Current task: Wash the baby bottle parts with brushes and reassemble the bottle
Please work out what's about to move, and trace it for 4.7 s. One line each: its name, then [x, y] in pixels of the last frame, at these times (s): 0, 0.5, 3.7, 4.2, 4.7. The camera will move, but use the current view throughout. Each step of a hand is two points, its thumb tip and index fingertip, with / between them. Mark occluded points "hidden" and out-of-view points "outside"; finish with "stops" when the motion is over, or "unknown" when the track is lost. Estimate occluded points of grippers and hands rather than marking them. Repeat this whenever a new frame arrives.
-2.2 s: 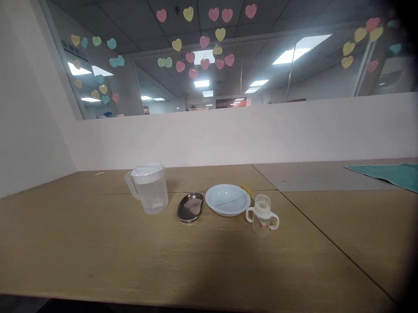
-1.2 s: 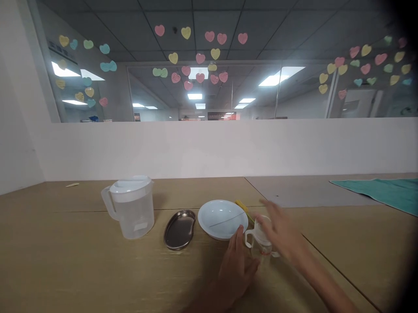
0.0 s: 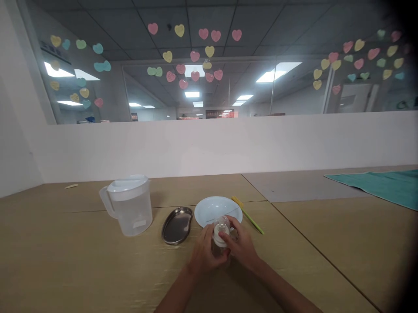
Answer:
clear baby bottle with white handles: [221, 245] [224, 246] [223, 262] [225, 258] [225, 265]
white collar with nipple and straw: [221, 235] [225, 236] [222, 242] [223, 238] [223, 250]

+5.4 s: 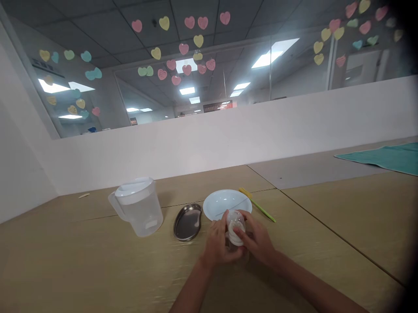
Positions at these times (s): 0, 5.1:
left hand: [242, 247]/[226, 211] [190, 202]/[207, 141]

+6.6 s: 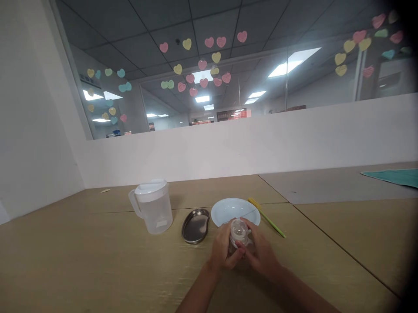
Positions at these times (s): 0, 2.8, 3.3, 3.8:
clear baby bottle with white handles: [239, 244] [241, 254] [241, 252] [241, 257]

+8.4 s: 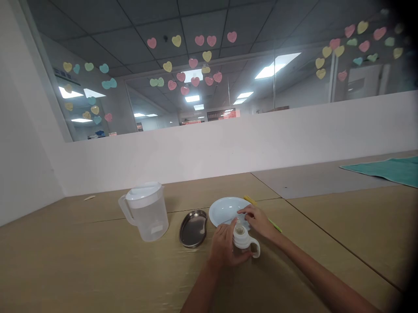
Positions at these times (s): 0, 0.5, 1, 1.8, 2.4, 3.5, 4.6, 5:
white collar with nipple and straw: [240, 233] [241, 233] [239, 230] [237, 229] [236, 230] [248, 214] [265, 200] [264, 200]
left hand: [253, 255]/[237, 220] [250, 253]/[236, 221] [243, 254]/[231, 218] [243, 251]/[230, 216] [244, 248]/[228, 214] [249, 249]/[237, 218] [254, 250]/[240, 219] [253, 250]/[242, 223]
right hand: [248, 216]/[238, 213] [245, 218]/[236, 218] [233, 236]/[232, 221] [234, 237]/[233, 213] [247, 217]/[240, 211] [249, 216]/[249, 201] [258, 201]/[266, 196] [257, 199]/[263, 196]

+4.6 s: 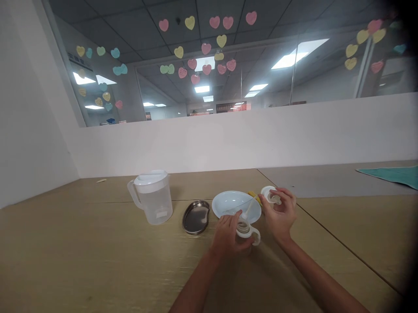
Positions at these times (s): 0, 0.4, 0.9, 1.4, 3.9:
clear baby bottle with white handles: [244, 236] [244, 237] [244, 235] [244, 236] [237, 241]
white collar with nipple and straw: [270, 196] [269, 196] [248, 208] [250, 207] [244, 214]
translucent plastic pitcher with lid: [154, 197] [154, 197] [154, 197] [154, 197] [172, 193]
left hand: [253, 241]/[242, 212] [253, 241]/[244, 216] [253, 241]/[245, 215] [253, 241]/[244, 215] [180, 208]/[159, 200]
right hand: [262, 196]/[271, 192] [261, 194]/[268, 192] [243, 209]/[243, 203] [246, 210]/[250, 206] [243, 226]/[241, 222]

